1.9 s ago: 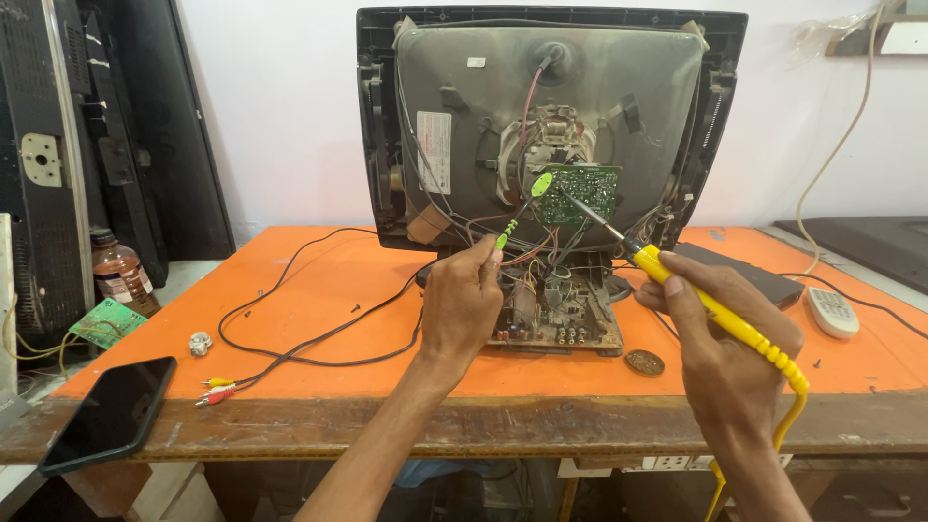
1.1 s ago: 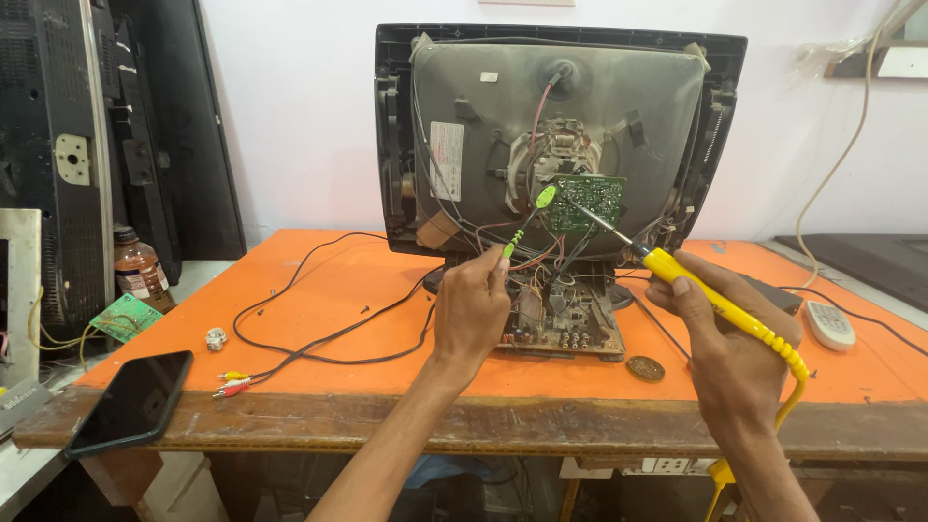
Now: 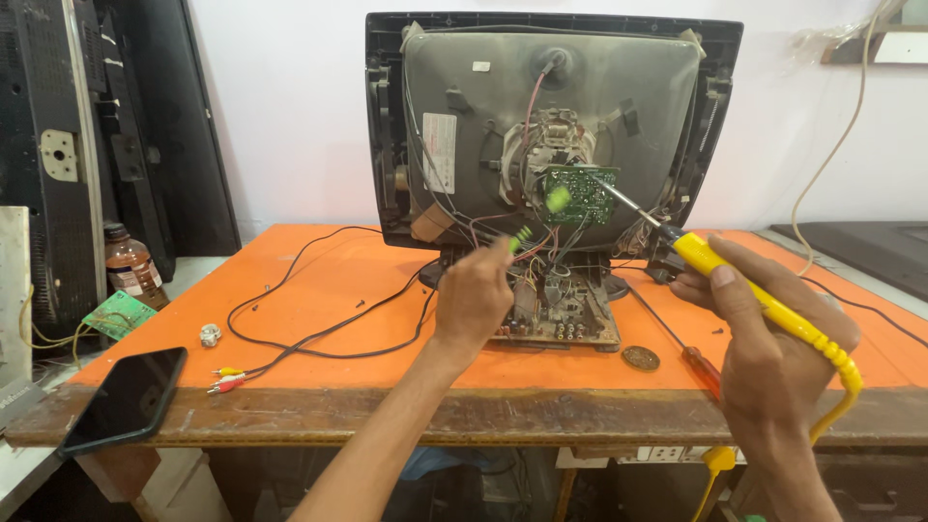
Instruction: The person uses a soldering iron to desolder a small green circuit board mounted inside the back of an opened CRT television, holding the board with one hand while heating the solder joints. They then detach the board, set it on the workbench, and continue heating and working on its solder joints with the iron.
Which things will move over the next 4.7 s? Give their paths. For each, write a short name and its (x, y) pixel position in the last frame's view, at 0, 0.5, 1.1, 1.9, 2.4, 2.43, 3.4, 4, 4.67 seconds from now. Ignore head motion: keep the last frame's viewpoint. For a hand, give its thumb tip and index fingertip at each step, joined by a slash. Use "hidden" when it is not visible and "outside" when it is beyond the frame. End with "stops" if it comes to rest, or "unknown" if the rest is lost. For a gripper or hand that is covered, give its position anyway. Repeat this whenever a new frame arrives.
yellow soldering iron: (718, 270) (672, 270) (673, 270) (674, 267) (674, 269) (675, 268) (696, 277) (672, 275) (674, 273)
green and black toothbrush: (515, 244) (503, 235) (503, 235) (502, 237) (506, 237) (507, 237) (505, 263) (499, 249) (499, 247)
left hand: (510, 259)/(509, 247) (496, 246)/(497, 242) (497, 244)/(497, 243) (496, 246)/(498, 242) (502, 248)/(502, 233) (504, 248)/(502, 232) (499, 276)/(501, 263) (495, 260)/(497, 248) (495, 259)/(497, 249)
right hand: (723, 271)/(713, 242) (674, 270)/(668, 244) (674, 270)/(667, 244) (677, 268)/(671, 242) (672, 271)/(668, 244) (673, 270)/(668, 244) (702, 279)/(693, 251) (674, 276)/(670, 250) (676, 273)/(668, 248)

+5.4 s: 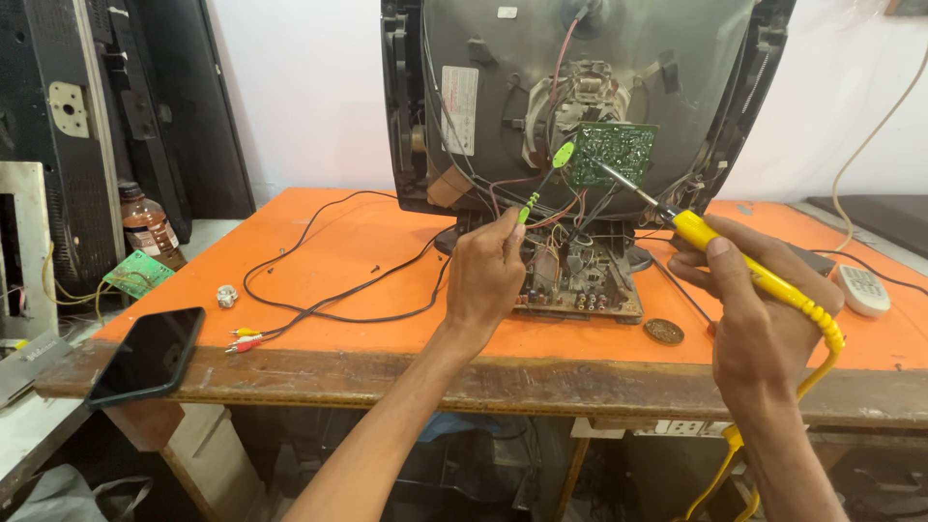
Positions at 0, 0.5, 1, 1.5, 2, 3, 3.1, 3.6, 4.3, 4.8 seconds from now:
yellow soldering iron: (715, 244) (748, 252) (773, 250) (763, 265) (739, 261) (702, 268) (701, 267) (692, 261) stops
green and black toothbrush: (523, 213) (535, 221) (563, 243) (544, 246) (519, 227) (528, 227) stops
left hand: (519, 225)/(522, 210) (526, 235)/(526, 233) (549, 245)/(551, 241) (534, 259)/(535, 241) (511, 246)/(513, 227) (524, 237)/(529, 222) stops
right hand: (720, 242)/(707, 220) (753, 247)/(741, 224) (786, 242)/(775, 215) (775, 265)/(763, 237) (748, 266)/(732, 240) (704, 267)/(698, 240) (702, 265)/(698, 239) (696, 261)/(690, 234) (696, 255)/(693, 230) (690, 260)/(688, 232)

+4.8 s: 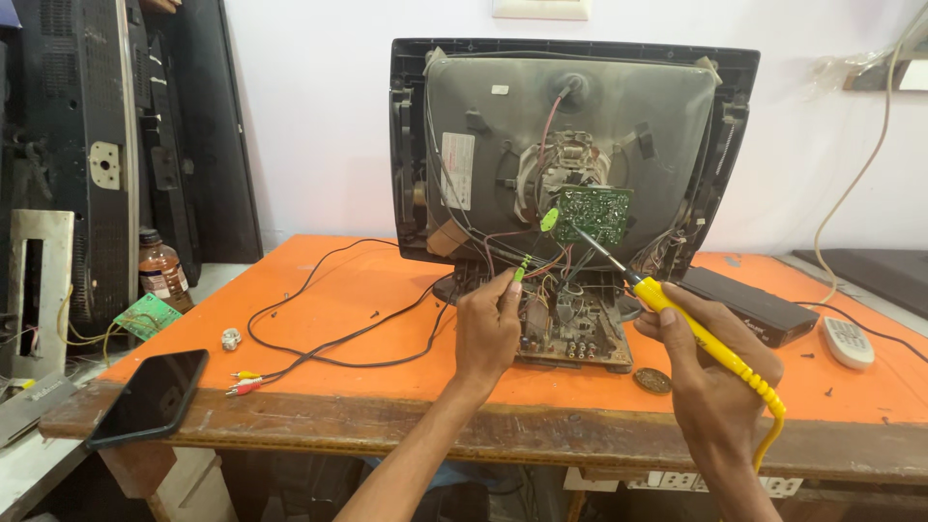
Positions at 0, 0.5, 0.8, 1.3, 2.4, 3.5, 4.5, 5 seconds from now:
yellow soldering iron: (668, 309) (669, 309) (671, 310) (684, 324) (880, 462) (747, 418) (661, 341) (646, 335)
green and black toothbrush: (519, 273) (517, 273) (518, 273) (527, 286) (510, 304) (510, 318) (522, 277) (520, 279)
left hand: (517, 281)/(521, 266) (516, 281)/(522, 268) (516, 282)/(521, 267) (519, 292)/(520, 289) (506, 310)/(509, 296) (503, 324)/(507, 309) (521, 290)/(517, 264) (520, 292)/(516, 265)
right hand: (669, 310)/(666, 284) (668, 309)/(665, 282) (671, 309)/(670, 281) (689, 321)/(682, 293) (924, 488)/(887, 458) (737, 401)/(729, 399) (679, 352)/(674, 327) (660, 344)/(655, 321)

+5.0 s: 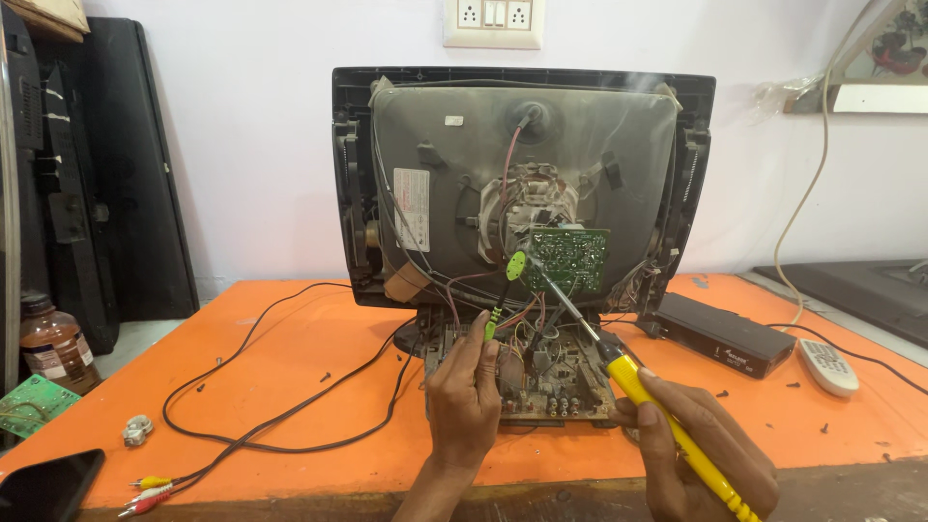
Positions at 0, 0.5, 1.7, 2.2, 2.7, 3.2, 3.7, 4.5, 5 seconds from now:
yellow soldering iron: (637, 390) (633, 388) (694, 409) outside outside (628, 411) (620, 399) (628, 397) (614, 394)
green and black toothbrush: (490, 328) (487, 328) (522, 351) (487, 337) (477, 334) (480, 331) (482, 331) stops
left hand: (491, 343)/(485, 311) (487, 344)/(480, 313) (503, 358)/(506, 336) (482, 350)/(483, 328) (477, 345)/(470, 323) (482, 344)/(475, 323) (484, 344)/(480, 323) stops
right hand: (653, 400)/(645, 373) (647, 402)/(644, 372) (729, 438)/(715, 403) outside outside/(684, 506) (645, 430)/(639, 396) (634, 413)/(629, 381) (644, 408)/(636, 375) (627, 408)/(623, 377)

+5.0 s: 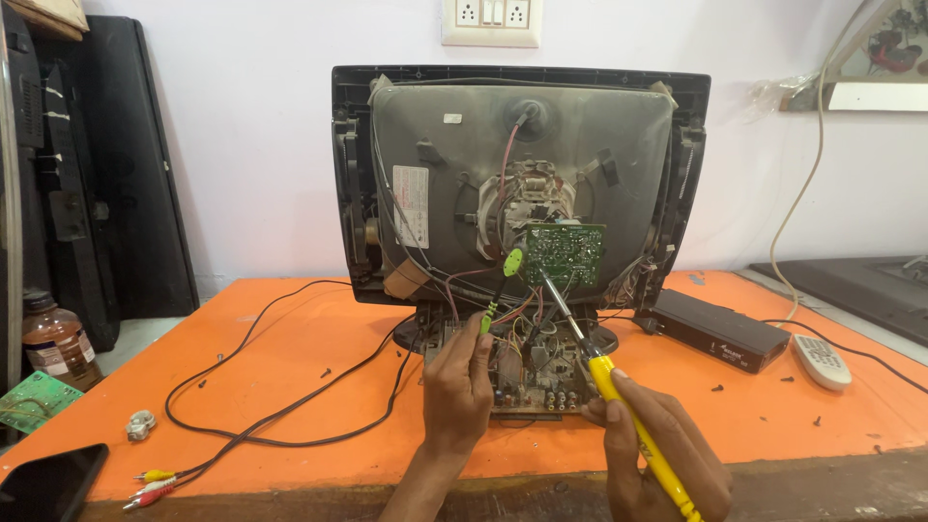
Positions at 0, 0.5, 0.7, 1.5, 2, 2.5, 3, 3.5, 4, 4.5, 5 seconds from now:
yellow soldering iron: (610, 387) (683, 401) (664, 397) (623, 386) (615, 386) (617, 389) (657, 391) (626, 378) (625, 378) (626, 376) (683, 395)
green and black toothbrush: (486, 322) (528, 348) (486, 322) (480, 321) (480, 322) (496, 312) (516, 331) (482, 319) (478, 319) (490, 308) (497, 318)
left hand: (487, 335)/(483, 314) (508, 350)/(515, 337) (486, 339)/(486, 323) (478, 334)/(474, 316) (478, 335)/(474, 316) (493, 329)/(490, 311) (508, 347)/(510, 329) (479, 333)/(477, 316) (478, 333)/(473, 314) (488, 323)/(486, 305) (494, 332)/(495, 318)
right hand: (622, 400)/(619, 370) (707, 424)/(703, 389) (687, 417)/(679, 386) (640, 400)/(628, 369) (626, 397)/(622, 366) (640, 404)/(641, 372) (679, 410)/(671, 378) (641, 390)/(633, 362) (637, 389)/(630, 358) (635, 386)/(633, 355) (709, 411)/(696, 382)

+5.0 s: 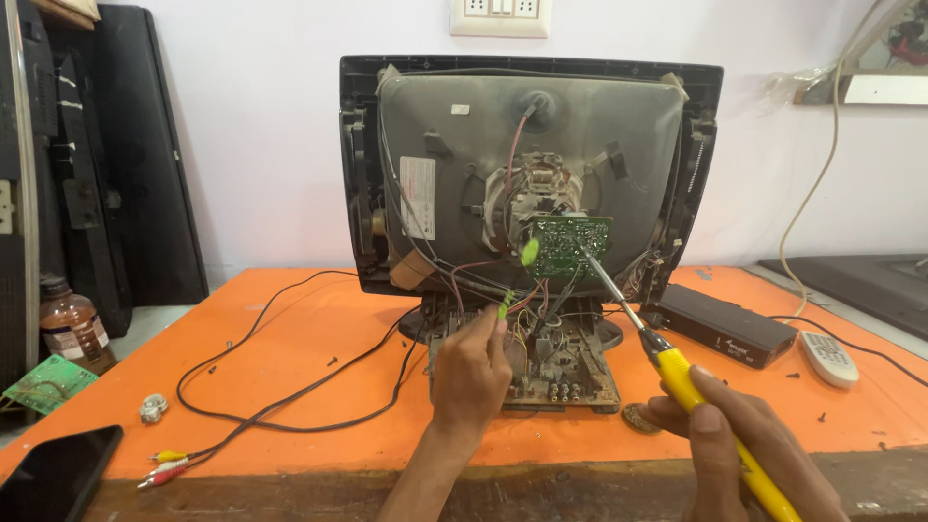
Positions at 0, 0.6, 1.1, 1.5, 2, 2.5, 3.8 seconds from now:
yellow soldering iron: (686, 389) (644, 369) (639, 365) (646, 364) (713, 378) (663, 373) (665, 369)
green and black toothbrush: (502, 310) (480, 323) (479, 322) (487, 300) (516, 310) (499, 324) (513, 306)
left hand: (499, 324)/(500, 310) (479, 334)/(480, 316) (479, 334)/(479, 315) (485, 311)/(484, 293) (513, 326)/(513, 316) (497, 337)/(497, 314) (507, 314)/(506, 299)
right hand: (712, 405)/(700, 376) (657, 378)/(645, 349) (648, 373)/(643, 346) (657, 370)/(649, 341) (745, 391)/(724, 359) (680, 384)/(665, 353) (681, 376)/(667, 348)

